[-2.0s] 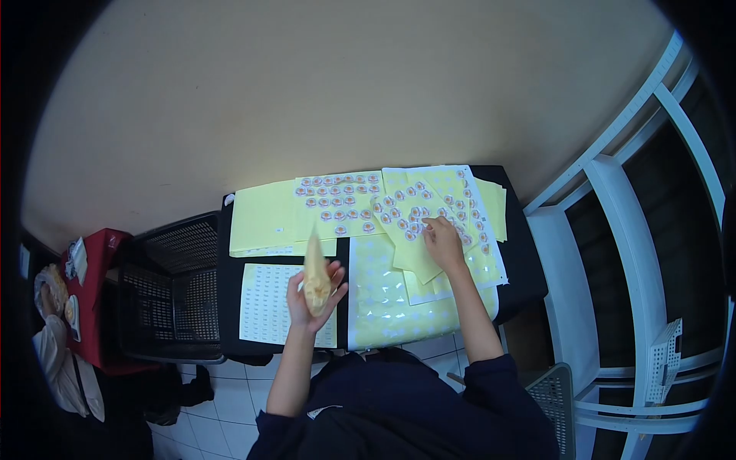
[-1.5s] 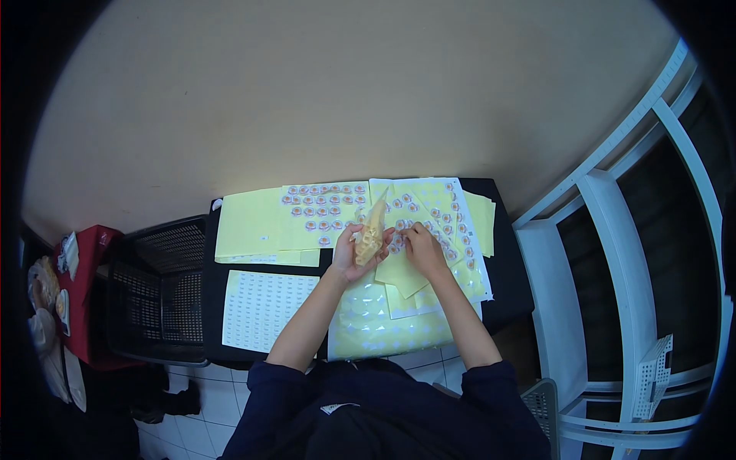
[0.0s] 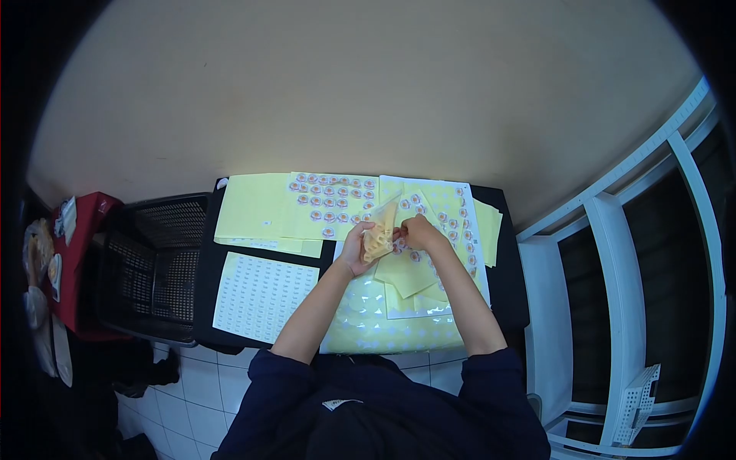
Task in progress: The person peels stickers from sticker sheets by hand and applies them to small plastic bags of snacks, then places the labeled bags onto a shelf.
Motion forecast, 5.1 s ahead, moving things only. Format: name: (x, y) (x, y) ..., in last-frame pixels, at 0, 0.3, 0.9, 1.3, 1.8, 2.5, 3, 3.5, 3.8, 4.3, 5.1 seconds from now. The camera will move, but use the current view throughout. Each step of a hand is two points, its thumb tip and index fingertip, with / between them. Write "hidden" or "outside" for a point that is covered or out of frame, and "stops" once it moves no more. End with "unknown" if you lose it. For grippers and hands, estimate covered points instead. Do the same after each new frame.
clear plastic bag of yellow snack sticks: (379, 233) (379, 234) (380, 234) (381, 234) (380, 233) (374, 231) (377, 232) (378, 231) (378, 230) (370, 242) (320, 248)

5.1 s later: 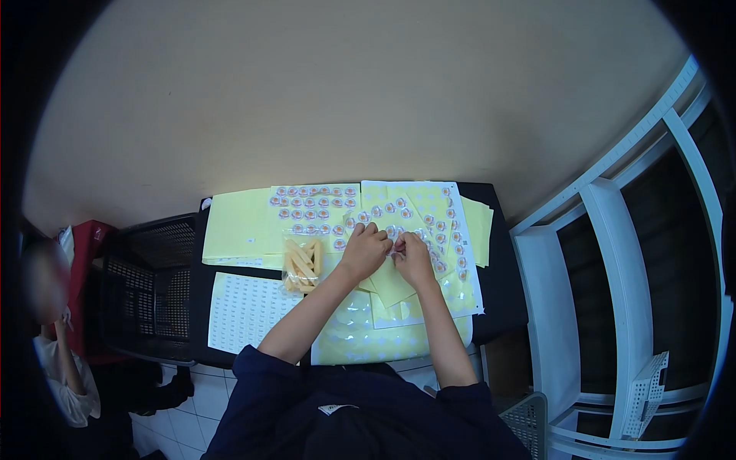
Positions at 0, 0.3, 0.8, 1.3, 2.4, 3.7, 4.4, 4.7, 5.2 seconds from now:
clear plastic bag of yellow snack sticks: (302, 262) (302, 262) (302, 262) (302, 262) (302, 262) (275, 300) (272, 291) (268, 289) (252, 274)
round pink and white logo sticker: hidden hidden (389, 248) (392, 248) (347, 291) (266, 298) (262, 291) (256, 288) (244, 277)
left hand: (384, 251)/(384, 249) (383, 251)/(382, 249) (383, 247)/(382, 245) (374, 235)/(372, 233) (296, 277)/(267, 252) (263, 313)/(260, 277) (261, 307)/(255, 271) (257, 304)/(250, 267) (241, 298)/(226, 267)
right hand: (398, 254)/(400, 245) (397, 255)/(401, 246) (395, 254)/(400, 245) (394, 254)/(396, 243) (349, 297)/(349, 297) (271, 293)/(279, 290) (268, 286)/(275, 283) (261, 285)/(269, 280) (243, 277)/(272, 242)

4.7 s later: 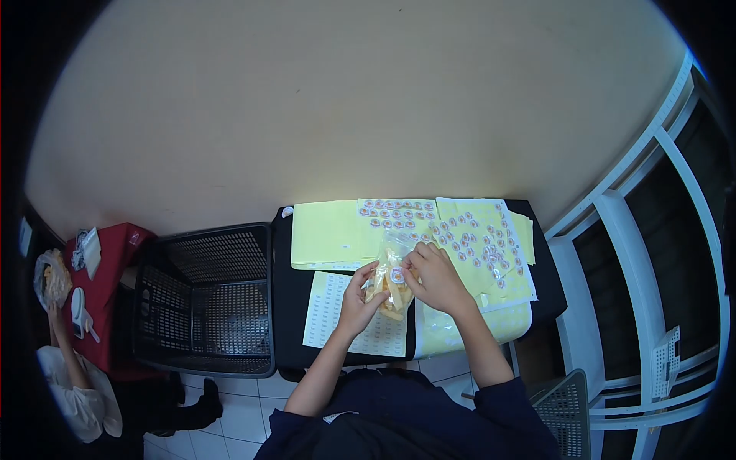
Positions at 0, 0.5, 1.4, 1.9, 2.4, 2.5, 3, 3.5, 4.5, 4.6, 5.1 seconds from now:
clear plastic bag of yellow snack sticks: (392, 282) (384, 267) (378, 271) (349, 289) (268, 284) (259, 287) (284, 292) (297, 285) stops
round pink and white logo sticker: (398, 276) (384, 268) (378, 275) (350, 292) (259, 286) (252, 289) hidden hidden hidden hidden hidden
left hand: (389, 294)/(378, 263) (379, 288)/(359, 261) (381, 282)/(366, 258) (343, 285)/(338, 269) (252, 280)/(258, 273) (244, 283)/(250, 275) (268, 280)/(285, 278) (283, 271)/(304, 270) stops
right hand: (406, 273)/(410, 269) (387, 267)/(412, 237) (382, 262)/(402, 241) (352, 283)/(369, 253) (338, 292)/(350, 264) (338, 295)/(345, 274) (328, 299)/(324, 284) (322, 301)/(320, 287) (317, 297)/(316, 293) (317, 296)/(316, 292) (321, 293)/(322, 289)

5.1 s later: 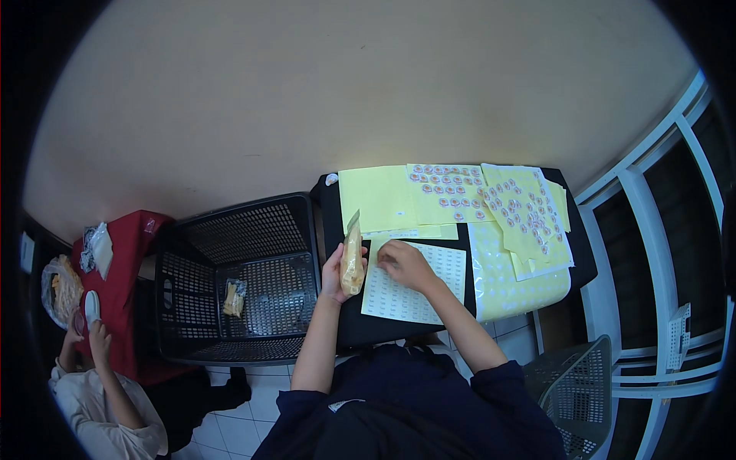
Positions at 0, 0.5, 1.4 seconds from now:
clear plastic bag of yellow snack sticks: (352, 258) (364, 254) (453, 261)
tiny white label sticker: hidden (424, 247) (452, 242)
left hand: (338, 244)/(360, 238) (364, 250)/(354, 240) (460, 266)/(452, 239)
right hand: (384, 265)/(384, 260) (427, 243)/(424, 240) (457, 245)/(461, 220)

